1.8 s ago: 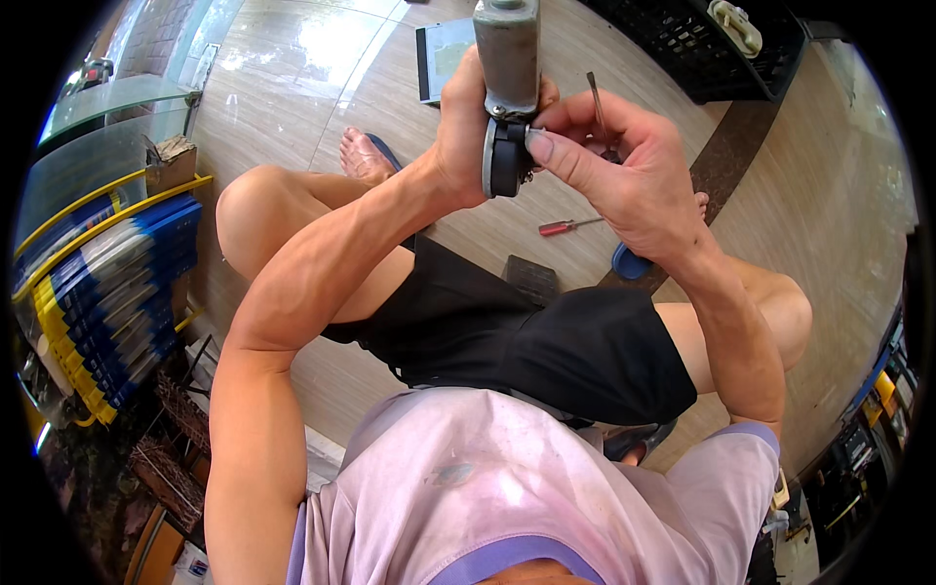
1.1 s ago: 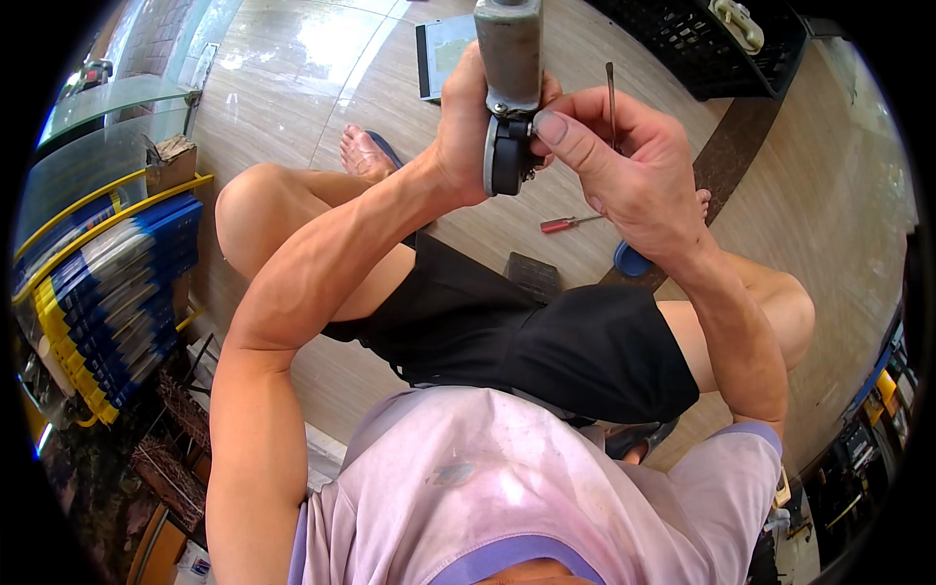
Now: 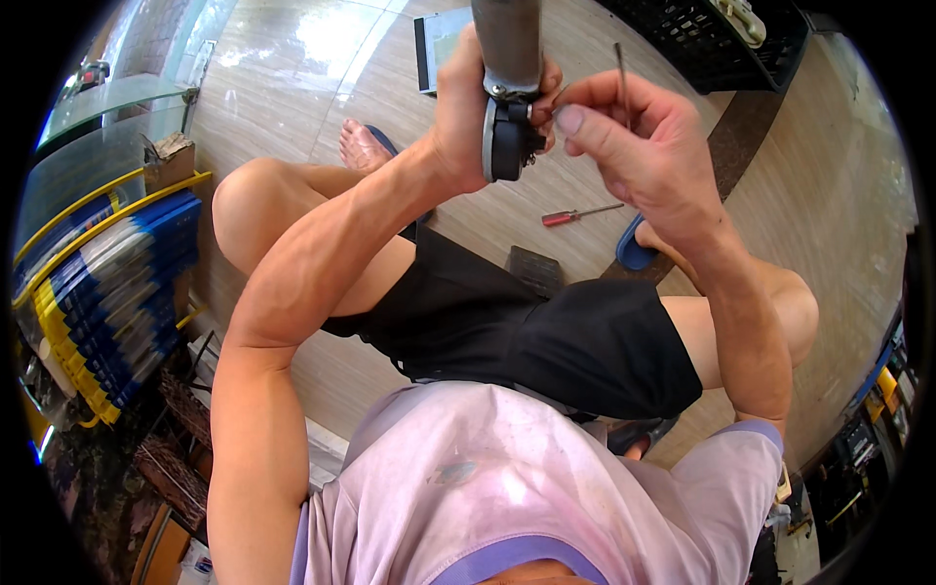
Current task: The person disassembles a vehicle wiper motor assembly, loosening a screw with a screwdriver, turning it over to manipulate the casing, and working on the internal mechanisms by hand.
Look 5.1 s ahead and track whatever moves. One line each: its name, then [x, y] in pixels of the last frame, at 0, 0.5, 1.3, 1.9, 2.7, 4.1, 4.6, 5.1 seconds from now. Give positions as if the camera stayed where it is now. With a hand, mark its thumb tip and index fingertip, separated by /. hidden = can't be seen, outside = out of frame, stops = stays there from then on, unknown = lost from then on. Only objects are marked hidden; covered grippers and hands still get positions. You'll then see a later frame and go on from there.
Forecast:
black and silver wiper motor: [510, 80] [442, 80] [415, 105] [458, 71] [411, 53] [432, 66] [436, 71] [445, 79]
green-handled screwdriver: [627, 111] [597, 150] [584, 167] [663, 95] [631, 99] [643, 126] [631, 139] [631, 147]
small silver screw: hidden [486, 137] [455, 139] [518, 128] [501, 101] [513, 116] [511, 127] [515, 138]
left hand: [490, 23]/[546, 85] [400, 8]/[469, 41] [359, 30]/[424, 56] [426, 7]/[479, 29] outside/[432, 16] outside/[448, 21] outside/[452, 34] outside/[467, 41]
right hand: [567, 114]/[558, 105] [586, 152]/[589, 156] [570, 176]/[573, 183] [662, 110]/[650, 82] [623, 100]/[615, 79] [645, 123]/[636, 107] [638, 119]/[617, 103] [628, 141]/[622, 91]

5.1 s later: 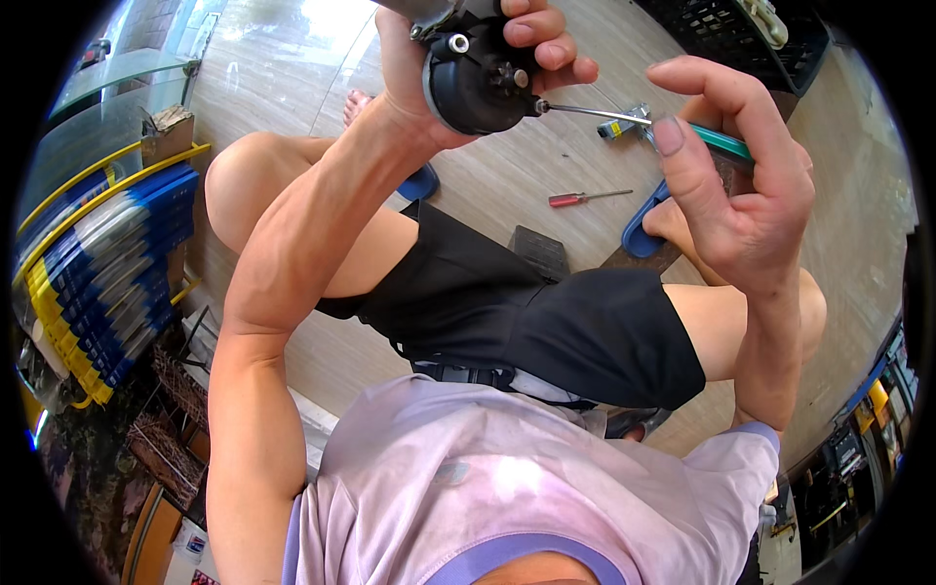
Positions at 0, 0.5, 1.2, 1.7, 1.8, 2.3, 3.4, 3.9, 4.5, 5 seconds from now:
green-handled screwdriver: [665, 126] [664, 128] [668, 124] [666, 127] [668, 126] [668, 125] [660, 131] [636, 137] stops
right hand: [664, 120]/[659, 68] [672, 119]/[671, 62] [683, 116]/[679, 70] [680, 124]/[681, 70] [681, 126]/[682, 75] [676, 124]/[682, 59] [609, 84]/[602, 123] [561, 114]/[574, 107] [563, 128]/[564, 103] [559, 122]/[572, 112]

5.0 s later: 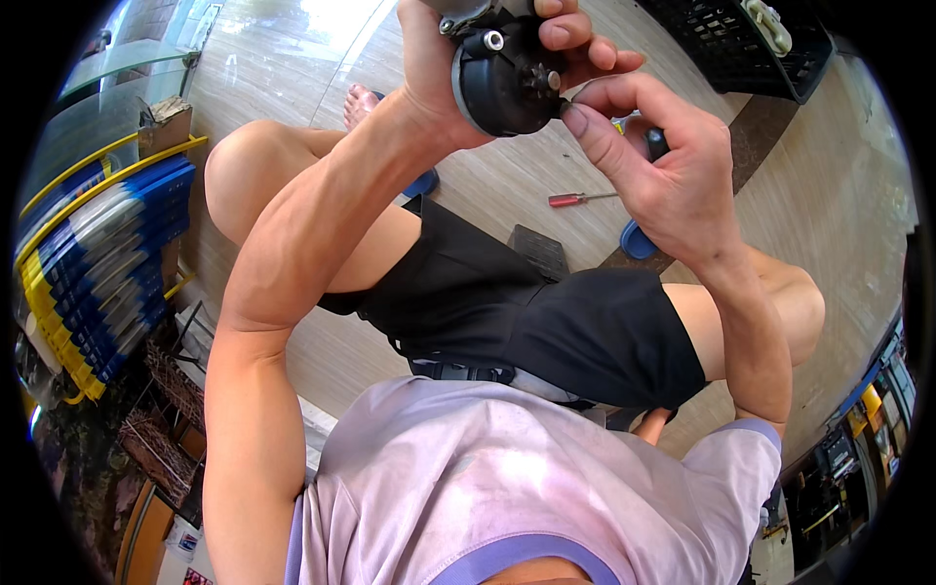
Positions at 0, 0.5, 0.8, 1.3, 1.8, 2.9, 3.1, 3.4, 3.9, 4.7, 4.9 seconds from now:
green-handled screwdriver: [654, 140] [656, 151] [652, 145] [657, 153] [654, 148] [654, 148] [656, 151] [660, 162] [652, 150] [661, 164] [659, 162]
small silver screw: [566, 107] [570, 112] [568, 110] [574, 119] [569, 114] [571, 109] [572, 109] [578, 116] [568, 112] [580, 120] [577, 120]
right hand: [572, 121]/[585, 112] [580, 127]/[582, 100] [573, 122]/[586, 108] [590, 130]/[585, 106] [575, 130]/[587, 123] [571, 133]/[586, 121] [575, 130]/[587, 111] [592, 126]/[585, 102] [574, 129]/[587, 113] [594, 133]/[590, 109] [588, 139]/[588, 114]

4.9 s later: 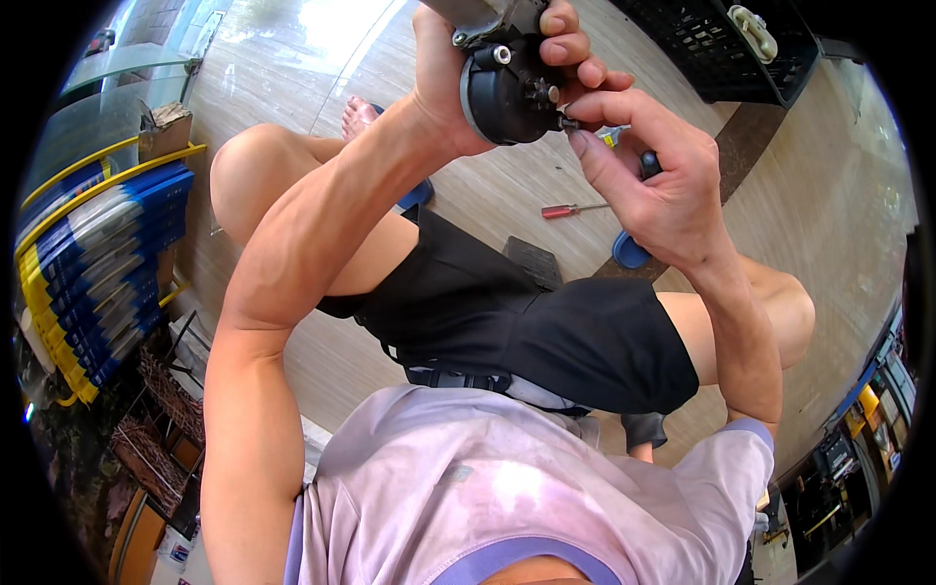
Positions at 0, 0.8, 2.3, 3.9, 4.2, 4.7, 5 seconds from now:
black and silver wiper motor: [500, 44] [508, 48] [555, 76] [521, 62] [516, 52] [525, 58] [526, 57]
green-handled screwdriver: [648, 162] [660, 159] [694, 131] [717, 78] [709, 92] [709, 102] [704, 104]
small silver screw: [570, 124] [591, 114] hidden hidden hidden hidden hidden
small silver screw: hidden hidden hidden [580, 88] [604, 68] [606, 78] [604, 76]
left hand: outside/[538, 19] outside/[549, 16] [551, 14]/[601, 82] outside/[649, 77] outside/[638, 60] outside/[636, 62] outside/[636, 68]
right hand: [581, 142]/[581, 119] [589, 125]/[597, 106] [685, 139]/[683, 128] [760, 102]/[733, 49] [748, 115]/[724, 64] [757, 122]/[731, 78] [745, 128]/[725, 81]

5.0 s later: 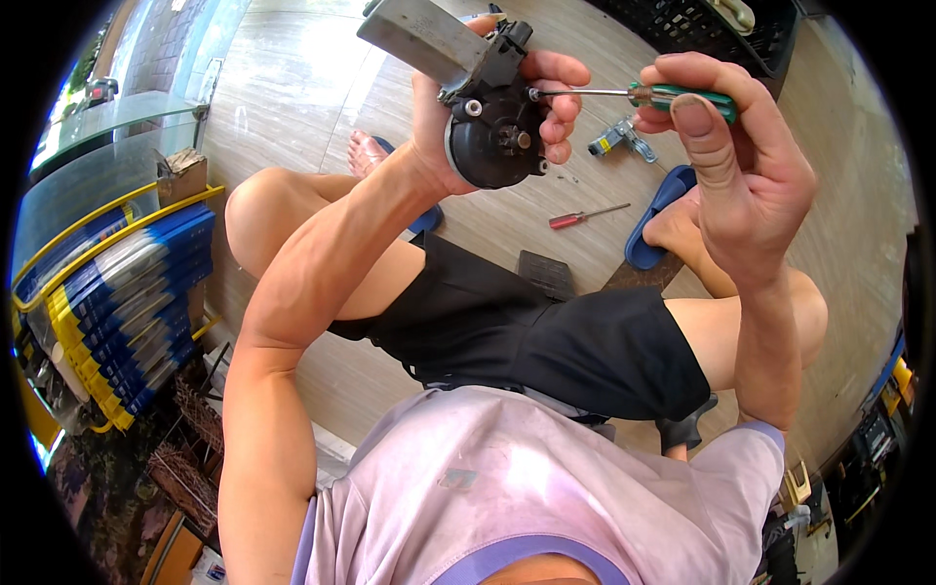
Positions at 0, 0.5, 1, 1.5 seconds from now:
green-handled screwdriver: [643, 95] [646, 111] [645, 115] [645, 123]
small silver screw: [535, 94] [535, 100] [538, 111] [541, 112]
left hand: [477, 21]/[582, 73] [487, 27]/[584, 79] [495, 36]/[591, 91] [497, 34]/[556, 92]
right hand: [689, 110]/[665, 65] [660, 86]/[637, 70] [655, 93]/[643, 59] [654, 106]/[649, 80]

